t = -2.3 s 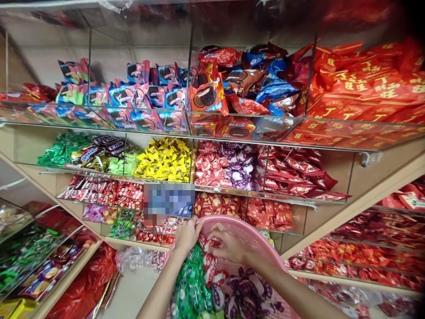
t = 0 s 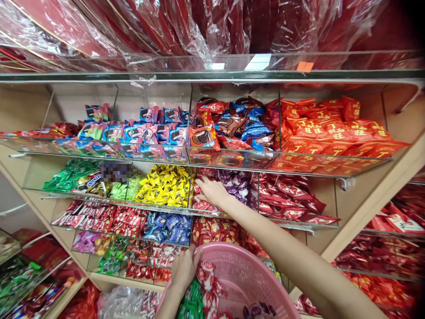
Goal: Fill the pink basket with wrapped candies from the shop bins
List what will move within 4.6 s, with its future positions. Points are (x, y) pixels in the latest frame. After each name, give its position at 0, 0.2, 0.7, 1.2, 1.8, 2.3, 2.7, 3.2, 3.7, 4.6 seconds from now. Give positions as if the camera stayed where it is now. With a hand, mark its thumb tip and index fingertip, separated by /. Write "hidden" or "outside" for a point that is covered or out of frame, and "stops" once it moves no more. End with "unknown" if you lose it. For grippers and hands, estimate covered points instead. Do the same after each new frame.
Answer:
pink plastic basket: (229, 300) (231, 303) (233, 315) outside outside outside outside outside stops
handful of red-and-white candies: (202, 184) (202, 184) (205, 189) (217, 276) (222, 318) (220, 303) hidden hidden hidden hidden
right hand: (198, 196)/(196, 184) (199, 193)/(196, 183) (207, 191)/(202, 180) (229, 282)/(215, 266) outside (223, 297)/(212, 281) (208, 296)/(200, 281) (209, 220)/(202, 216) unknown

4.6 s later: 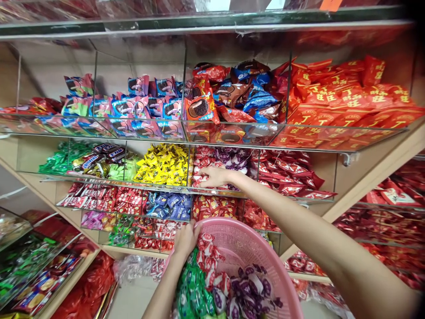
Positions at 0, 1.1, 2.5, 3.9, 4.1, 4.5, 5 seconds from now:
handful of red-and-white candies: (203, 179) (202, 177) (220, 259) hidden hidden hidden hidden
right hand: (199, 186)/(199, 177) (194, 185)/(203, 182) (219, 267)/(219, 256) unknown

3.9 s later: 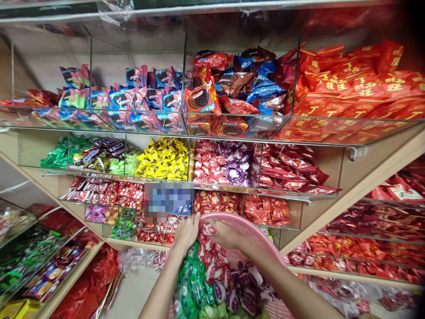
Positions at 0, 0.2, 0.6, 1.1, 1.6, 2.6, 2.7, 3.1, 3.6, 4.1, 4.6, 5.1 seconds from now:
handful of red-and-white candies: hidden hidden (215, 173) (215, 173) (213, 175) (216, 170) (216, 168) (214, 209) (211, 256) (217, 261) (217, 256) hidden

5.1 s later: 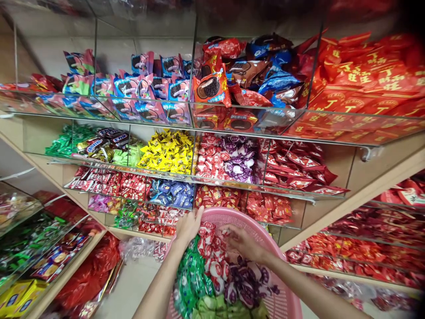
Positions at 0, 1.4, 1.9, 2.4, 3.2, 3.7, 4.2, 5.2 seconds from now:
handful of purple-and-white candies: hidden hidden hidden (242, 148) (242, 147) (241, 147) (230, 256) (228, 283)
right hand: (224, 238)/(219, 232) (219, 230)/(221, 235) (224, 232)/(228, 238) unknown

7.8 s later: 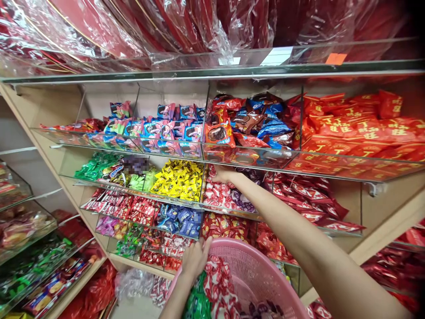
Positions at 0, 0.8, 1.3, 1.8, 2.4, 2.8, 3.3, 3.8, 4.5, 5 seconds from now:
pink plastic basket: (236, 297) (236, 302) (237, 300) (237, 301) (238, 305) (241, 317) outside outside stops
handful of red-and-white candies: (214, 173) (214, 173) (214, 173) (212, 180) (219, 217) (226, 254) (224, 310) (222, 314) stops

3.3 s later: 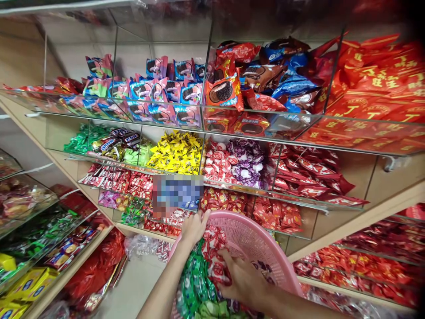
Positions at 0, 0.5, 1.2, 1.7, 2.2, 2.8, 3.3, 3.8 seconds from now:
right hand: (223, 282)/(218, 257) (220, 287)/(213, 260) (216, 284)/(205, 268) (221, 272)/(214, 256) (234, 285)/(231, 285) (238, 305)/(236, 295) (261, 279)/(256, 275) (260, 278)/(255, 273)

